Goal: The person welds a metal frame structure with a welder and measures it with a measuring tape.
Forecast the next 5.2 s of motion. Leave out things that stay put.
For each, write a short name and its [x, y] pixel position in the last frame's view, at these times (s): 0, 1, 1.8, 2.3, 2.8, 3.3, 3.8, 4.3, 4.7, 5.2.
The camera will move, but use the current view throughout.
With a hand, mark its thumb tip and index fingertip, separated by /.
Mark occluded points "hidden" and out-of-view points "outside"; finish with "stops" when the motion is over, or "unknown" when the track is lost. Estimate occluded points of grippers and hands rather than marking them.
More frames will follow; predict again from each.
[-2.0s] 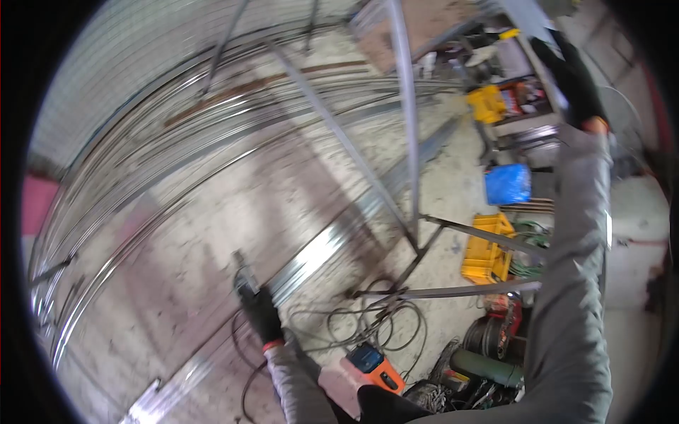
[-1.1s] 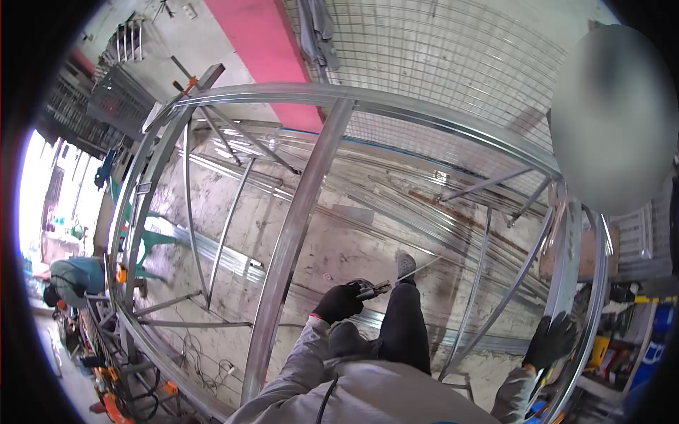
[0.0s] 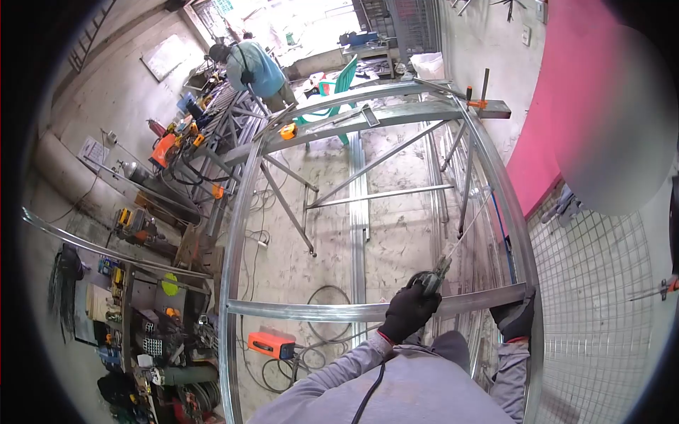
welding electrode holder with rod: [435, 279] [421, 279] [424, 293] [425, 295] [422, 297] [423, 297] [421, 297] [421, 297] [419, 298] [429, 318]
left hand: [439, 297]/[427, 295] [428, 291]/[422, 290] [433, 305]/[424, 290] [434, 306]/[428, 298] [431, 308]/[423, 292] [432, 306]/[425, 290] [429, 307]/[422, 290] [428, 306]/[423, 288] [428, 311]/[417, 287] [441, 323]/[430, 303]
right hand: [533, 287]/[515, 276] [493, 310]/[498, 302] [501, 300]/[493, 304] [507, 300]/[496, 300] [526, 299]/[509, 293] [517, 302]/[516, 306] [523, 298]/[516, 302] [525, 296]/[515, 298] [523, 296]/[518, 301] [522, 297]/[510, 298]

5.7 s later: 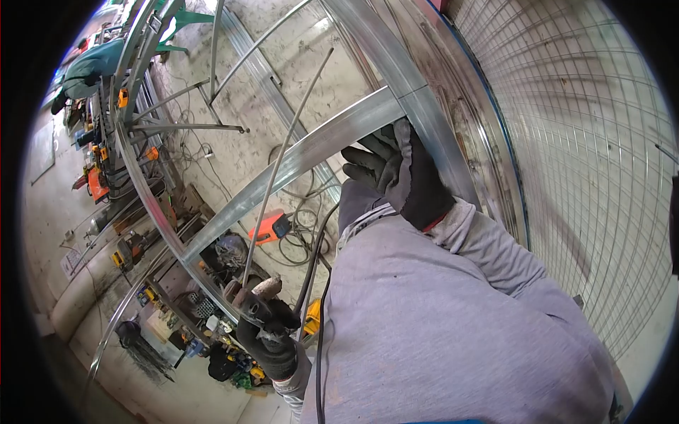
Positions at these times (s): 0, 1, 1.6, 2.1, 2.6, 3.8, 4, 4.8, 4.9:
welding electrode holder with rod: [256, 304] [273, 310] [267, 310] [272, 307] [274, 305] [272, 304] [276, 304] [275, 304] [268, 302]
left hand: [276, 325]/[265, 282] [285, 328]/[275, 290] [279, 332]/[264, 287] [290, 341]/[256, 281] [288, 323]/[279, 292] [282, 324]/[276, 298] [286, 330]/[275, 296] [288, 331]/[275, 305] [289, 331]/[278, 302]

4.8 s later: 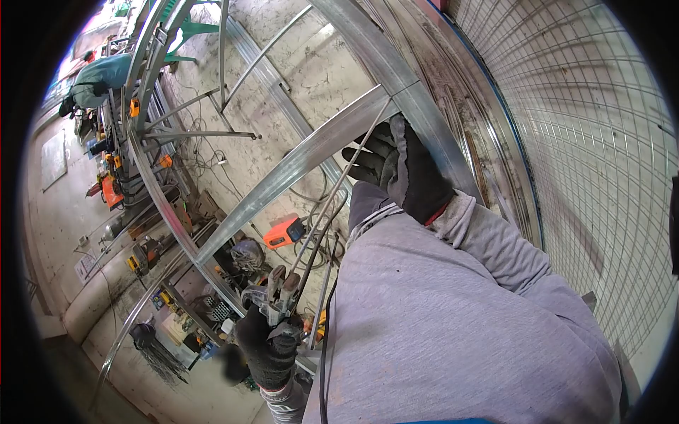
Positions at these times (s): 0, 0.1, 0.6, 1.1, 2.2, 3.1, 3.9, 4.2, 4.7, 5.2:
welding electrode holder with rod: [278, 297] [271, 295] [271, 293] [248, 285] [248, 275] [149, 295] [192, 296] [199, 291] [204, 279] [211, 274]
left hand: [288, 321]/[280, 300] [288, 321]/[283, 296] [280, 318]/[274, 289] [264, 317]/[253, 306] [262, 318]/[246, 307] [165, 327]/[159, 291] [211, 316]/[182, 286] [219, 313]/[179, 284] [220, 292]/[187, 274] [231, 291]/[191, 273]

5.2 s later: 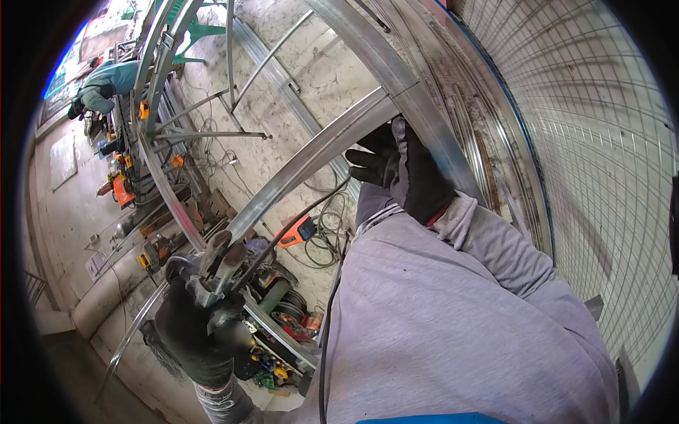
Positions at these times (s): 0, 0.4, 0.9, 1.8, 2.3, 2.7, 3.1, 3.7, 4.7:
left hand: [234, 287]/[197, 270] [246, 286]/[204, 264] [240, 287]/[205, 271] [247, 288]/[204, 273] [247, 288]/[206, 281] [243, 287]/[206, 276] [240, 285]/[206, 273] [231, 287]/[198, 263] [244, 286]/[210, 272]

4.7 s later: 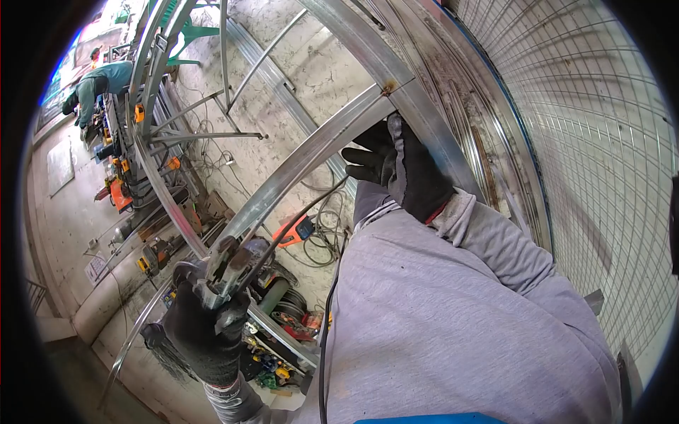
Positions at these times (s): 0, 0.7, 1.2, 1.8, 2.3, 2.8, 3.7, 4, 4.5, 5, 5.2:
welding electrode holder with rod: [224, 273] [226, 274] [228, 273] [232, 283] [225, 275] [230, 269] [239, 280] [242, 279] [243, 279] [212, 292] [197, 289]
left hand: [241, 290]/[207, 276] [245, 288]/[209, 276] [248, 288]/[213, 280] [247, 303]/[205, 275] [243, 288]/[211, 278] [249, 287]/[216, 280] [256, 290]/[219, 278] [258, 288]/[224, 276] [257, 288]/[226, 272] [215, 293]/[200, 266] [220, 306]/[185, 267]

